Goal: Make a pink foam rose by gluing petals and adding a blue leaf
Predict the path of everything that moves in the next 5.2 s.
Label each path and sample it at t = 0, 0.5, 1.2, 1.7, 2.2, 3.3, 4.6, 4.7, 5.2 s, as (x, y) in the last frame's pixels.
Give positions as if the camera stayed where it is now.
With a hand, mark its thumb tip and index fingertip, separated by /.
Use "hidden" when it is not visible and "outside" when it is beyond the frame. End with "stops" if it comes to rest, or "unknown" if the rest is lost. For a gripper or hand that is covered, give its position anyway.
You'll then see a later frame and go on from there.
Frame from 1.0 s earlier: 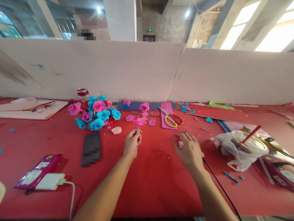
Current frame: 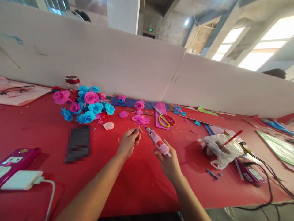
pink foam rose on a stem: (141, 120) (142, 120) (143, 121) (141, 120) (139, 120) (129, 115) (141, 120) stops
pink hot glue gun: (158, 141) (155, 140) (156, 139) (158, 139) (170, 142) (182, 148) stops
left hand: (142, 129)/(141, 132) (142, 130)/(141, 133) (143, 130)/(142, 133) (142, 130)/(142, 132) (140, 129)/(139, 131) (130, 125)/(131, 125) (141, 129)/(139, 131) (141, 129)/(139, 131) (139, 128)/(138, 127)
right hand: (153, 148)/(156, 149) (150, 148)/(153, 147) (150, 145)/(154, 147) (153, 145)/(156, 148) (165, 147)/(168, 146) (148, 130)/(146, 130) (143, 124)/(142, 128) stops

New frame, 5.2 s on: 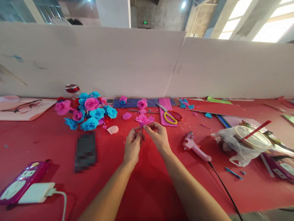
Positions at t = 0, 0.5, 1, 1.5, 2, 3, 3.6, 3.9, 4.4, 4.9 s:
pink foam rose on a stem: (143, 120) (143, 120) (141, 120) (145, 121) (137, 119) (92, 119) (104, 116) (125, 117) (138, 128) (138, 130)
pink foam petal: hidden hidden hidden hidden hidden hidden (126, 113) (143, 124) (149, 133) (149, 136)
left hand: (143, 131)/(142, 129) (143, 132)/(143, 129) (139, 132)/(140, 128) (140, 134)/(140, 127) (136, 129)/(137, 128) (106, 121)/(103, 124) (111, 121)/(110, 122) (132, 126)/(130, 124) (143, 132)/(141, 129) (141, 132)/(139, 130)
right hand: (146, 126)/(146, 129) (146, 125)/(146, 129) (147, 128)/(146, 130) (144, 127)/(142, 129) (145, 128)/(143, 129) (142, 126)/(139, 126) (131, 109)/(129, 111) (147, 124)/(147, 125) (153, 132)/(147, 132) (150, 131)/(147, 127)

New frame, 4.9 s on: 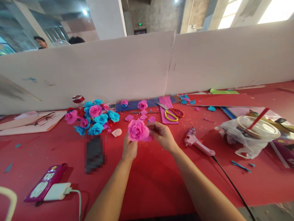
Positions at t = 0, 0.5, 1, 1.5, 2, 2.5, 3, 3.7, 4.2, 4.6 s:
pink foam rose on a stem: (138, 130) (138, 129) (139, 130) (139, 128) (143, 127) (143, 128) (143, 127) (131, 125) (134, 129) (134, 130)
pink foam petal: (148, 135) (149, 129) (150, 128) (150, 128) (153, 127) (154, 127) (154, 126) (149, 140) (149, 142) (148, 145)
left hand: (140, 133)/(139, 130) (140, 133)/(140, 132) (135, 133)/(135, 137) (135, 134)/(137, 137) (140, 133)/(141, 134) (140, 133)/(141, 133) (140, 133)/(141, 134) (146, 133)/(144, 129) (148, 140)/(145, 139) (147, 141)/(145, 142)
right hand: (148, 131)/(146, 127) (152, 124)/(153, 126) (153, 125)/(151, 125) (154, 124)/(152, 126) (155, 123)/(152, 124) (155, 124)/(153, 125) (158, 123)/(155, 126) (152, 135)/(146, 132) (193, 144)/(190, 136) (196, 146)/(197, 139)

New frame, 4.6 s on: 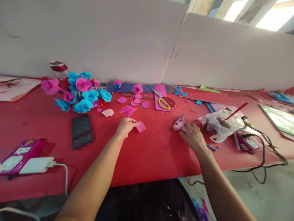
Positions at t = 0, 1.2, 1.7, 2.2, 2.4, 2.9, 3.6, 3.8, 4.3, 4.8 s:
pink foam rose on a stem: (128, 111) (134, 111) (133, 112) (133, 112) (136, 111) (132, 107) (133, 114) (129, 108) (129, 111) (132, 109)
pink hot glue gun: (181, 126) (155, 132) (159, 129) (174, 123) (181, 125) (183, 126) stops
pink foam petal: (141, 127) (141, 127) (141, 127) (141, 128) (143, 127) (146, 117) (157, 105) (158, 104) (159, 104) (154, 106)
left hand: (140, 124)/(138, 124) (139, 128)/(138, 126) (138, 128)/(138, 125) (138, 128)/(138, 125) (140, 127)/(140, 124) (141, 118)/(139, 116) (136, 117)/(137, 117) (134, 114)/(138, 115) (137, 115)/(138, 116) (143, 114)/(143, 116)
right hand: (183, 131)/(184, 125) (154, 136)/(161, 146) (157, 133)/(153, 130) (172, 129)/(174, 129) (184, 127)/(180, 121) (148, 113)/(146, 115) (164, 103)/(162, 104) (165, 103)/(163, 104) (165, 103)/(164, 104) (160, 105)/(156, 107)

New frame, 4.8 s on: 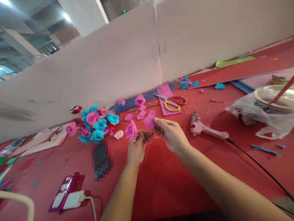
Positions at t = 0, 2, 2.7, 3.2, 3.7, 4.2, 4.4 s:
pink foam rose on a stem: (131, 130) (138, 131) (139, 131) (139, 131) (140, 130) (134, 127) (137, 127)
pink foam petal: (150, 122) (147, 128) hidden hidden hidden hidden hidden
right hand: (155, 118)/(153, 121) (151, 125)/(145, 126) (146, 132)/(145, 129) (144, 137)/(142, 134) (143, 136)/(141, 136) (146, 132)/(144, 129) (147, 128)/(147, 127)

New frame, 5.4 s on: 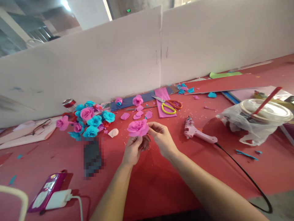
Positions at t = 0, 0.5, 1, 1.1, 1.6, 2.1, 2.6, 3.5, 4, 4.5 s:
pink foam rose on a stem: (138, 128) (135, 127) (135, 127) (135, 126) (135, 126) (139, 127) (137, 132) (135, 134) (127, 129) (127, 129)
left hand: (143, 133)/(147, 142) (139, 132)/(145, 136) (141, 134)/(144, 135) (141, 134)/(145, 135) (140, 135)/(142, 138) (140, 138)/(143, 141) (140, 138)/(139, 146) (140, 137)/(136, 137) (134, 132)/(132, 131) (134, 132)/(133, 132)
right hand: (146, 127)/(145, 128) (145, 128)/(144, 129) (140, 134)/(139, 131) (140, 134)/(139, 131) (138, 137)/(138, 131) (141, 133)/(144, 135) (143, 134)/(142, 138) (143, 135)/(141, 139) (139, 135)/(140, 133) (140, 138)/(135, 140)

